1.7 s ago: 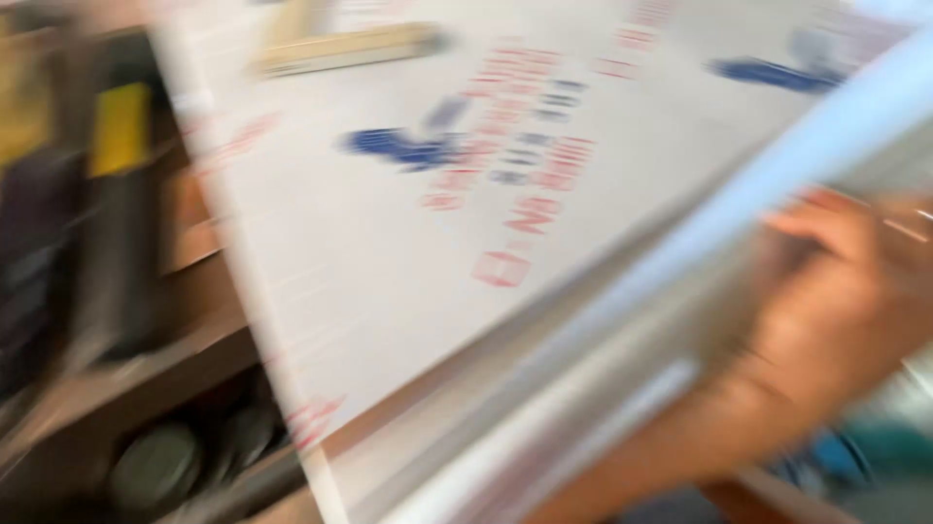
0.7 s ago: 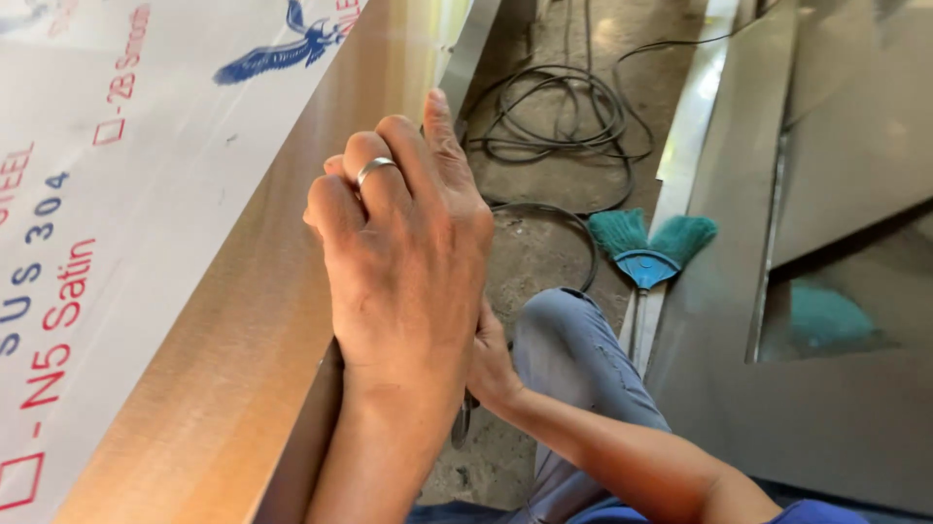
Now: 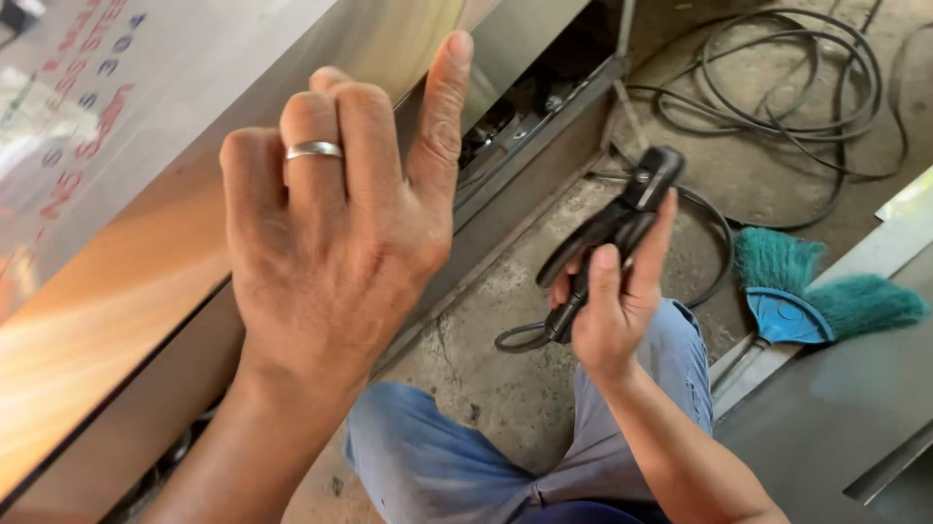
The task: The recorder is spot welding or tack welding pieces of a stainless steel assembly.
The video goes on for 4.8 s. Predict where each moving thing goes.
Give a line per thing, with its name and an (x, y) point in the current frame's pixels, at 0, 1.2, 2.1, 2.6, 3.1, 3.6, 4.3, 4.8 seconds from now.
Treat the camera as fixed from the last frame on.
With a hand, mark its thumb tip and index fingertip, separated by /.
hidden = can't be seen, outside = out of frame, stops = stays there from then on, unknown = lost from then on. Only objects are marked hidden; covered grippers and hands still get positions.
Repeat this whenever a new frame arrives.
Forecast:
black welding electrode holder with rod: (620, 233) (599, 224) (601, 240) (520, 223) (431, 200) (461, 258) (550, 248) (572, 237)
left hand: (315, 134)/(428, 39) (364, 170)/(424, 69) (283, 190)/(270, 162) (290, 200)/(279, 182) (261, 220)/(273, 166) (271, 211)/(242, 179) (275, 207)/(238, 185) (276, 198)/(223, 171)
right hand: (602, 250)/(665, 195) (577, 271)/(649, 185) (577, 287)/(674, 191) (477, 222)/(501, 167) (420, 216)/(431, 143) (431, 254)/(458, 183) (506, 275)/(531, 228) (554, 282)/(552, 227)

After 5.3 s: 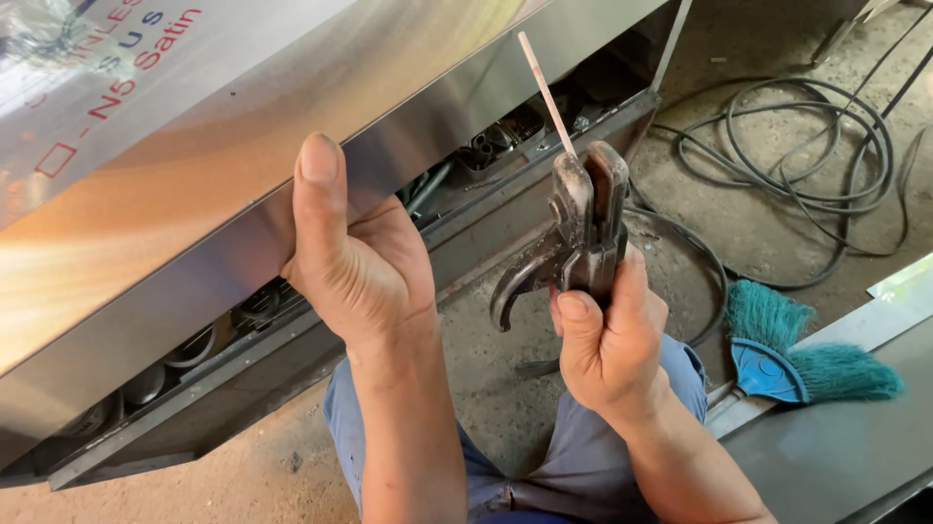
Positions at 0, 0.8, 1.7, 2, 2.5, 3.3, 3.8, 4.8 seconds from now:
black welding electrode holder with rod: (586, 240) (579, 253) (586, 257) (590, 261) (584, 256) (592, 251) (585, 285) (551, 282)
left hand: (316, 159)/(272, 129) (339, 167)/(286, 126) (353, 173)/(293, 126) (354, 176)/(292, 128) (351, 175)/(300, 128) (344, 179)/(290, 137) (355, 164)/(325, 138) (393, 148)/(366, 121)
right hand: (564, 293)/(576, 261) (566, 294)/(573, 274) (574, 297)/(571, 271) (574, 300)/(571, 272) (573, 299)/(570, 268) (576, 294)/(569, 270) (564, 332)/(562, 264) (529, 337)/(533, 298)

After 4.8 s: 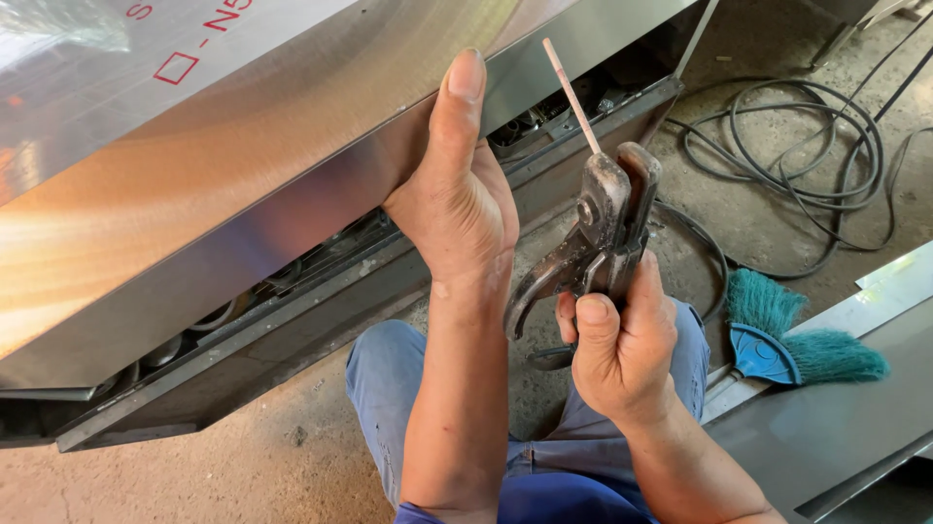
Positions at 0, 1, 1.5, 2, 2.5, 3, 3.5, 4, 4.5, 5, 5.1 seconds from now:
black welding electrode holder with rod: (609, 240) (721, 11) outside (721, 93) (623, 222) (619, 231) (630, 227) (637, 240) (632, 230) (620, 248) (616, 261)
left hand: (463, 82)/(432, 52) (468, 113)/(417, 65) (451, 98)/(378, 51) (443, 103)/(370, 52) (402, 102)/(359, 71) (406, 111)/(366, 78) (420, 148)/(421, 123) (423, 119)/(358, 76) (418, 111)/(363, 78) (424, 114)/(365, 68) (421, 130)/(354, 76)
right hand: (588, 294)/(583, 259) (572, 54)/(635, 30) (596, 23)/(648, 34) (609, 114)/(634, 129) (576, 246)/(593, 209) (574, 257)/(594, 221) (602, 266)/(627, 227) (579, 255)/(606, 232) (574, 252)/(600, 233) (561, 268)/(585, 261) (561, 274)/(584, 264)

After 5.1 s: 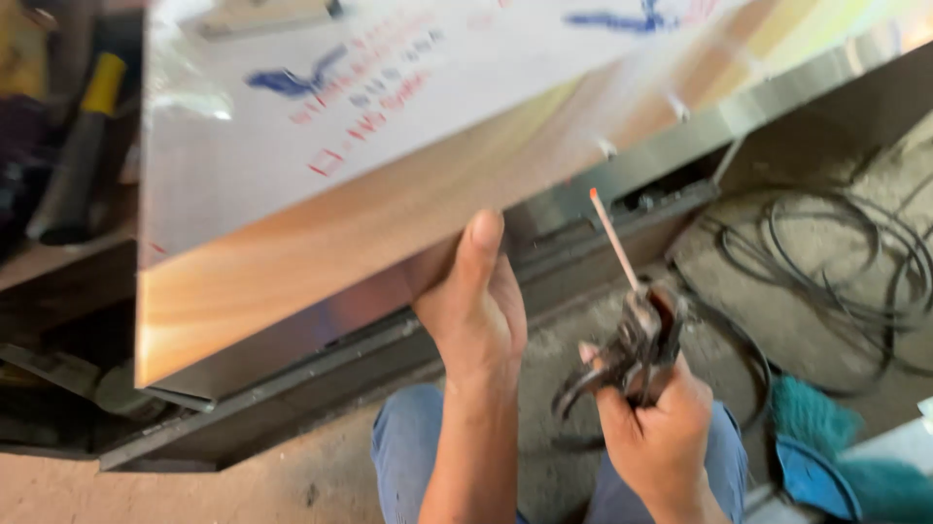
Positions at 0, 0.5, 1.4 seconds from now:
black welding electrode holder with rod: (643, 352) (651, 367) (823, 350)
left hand: (479, 227)/(428, 178) (468, 257)/(424, 209) (595, 258)/(484, 135)
right hand: (589, 358)/(612, 351) (597, 374)/(615, 358) (763, 336)/(754, 364)

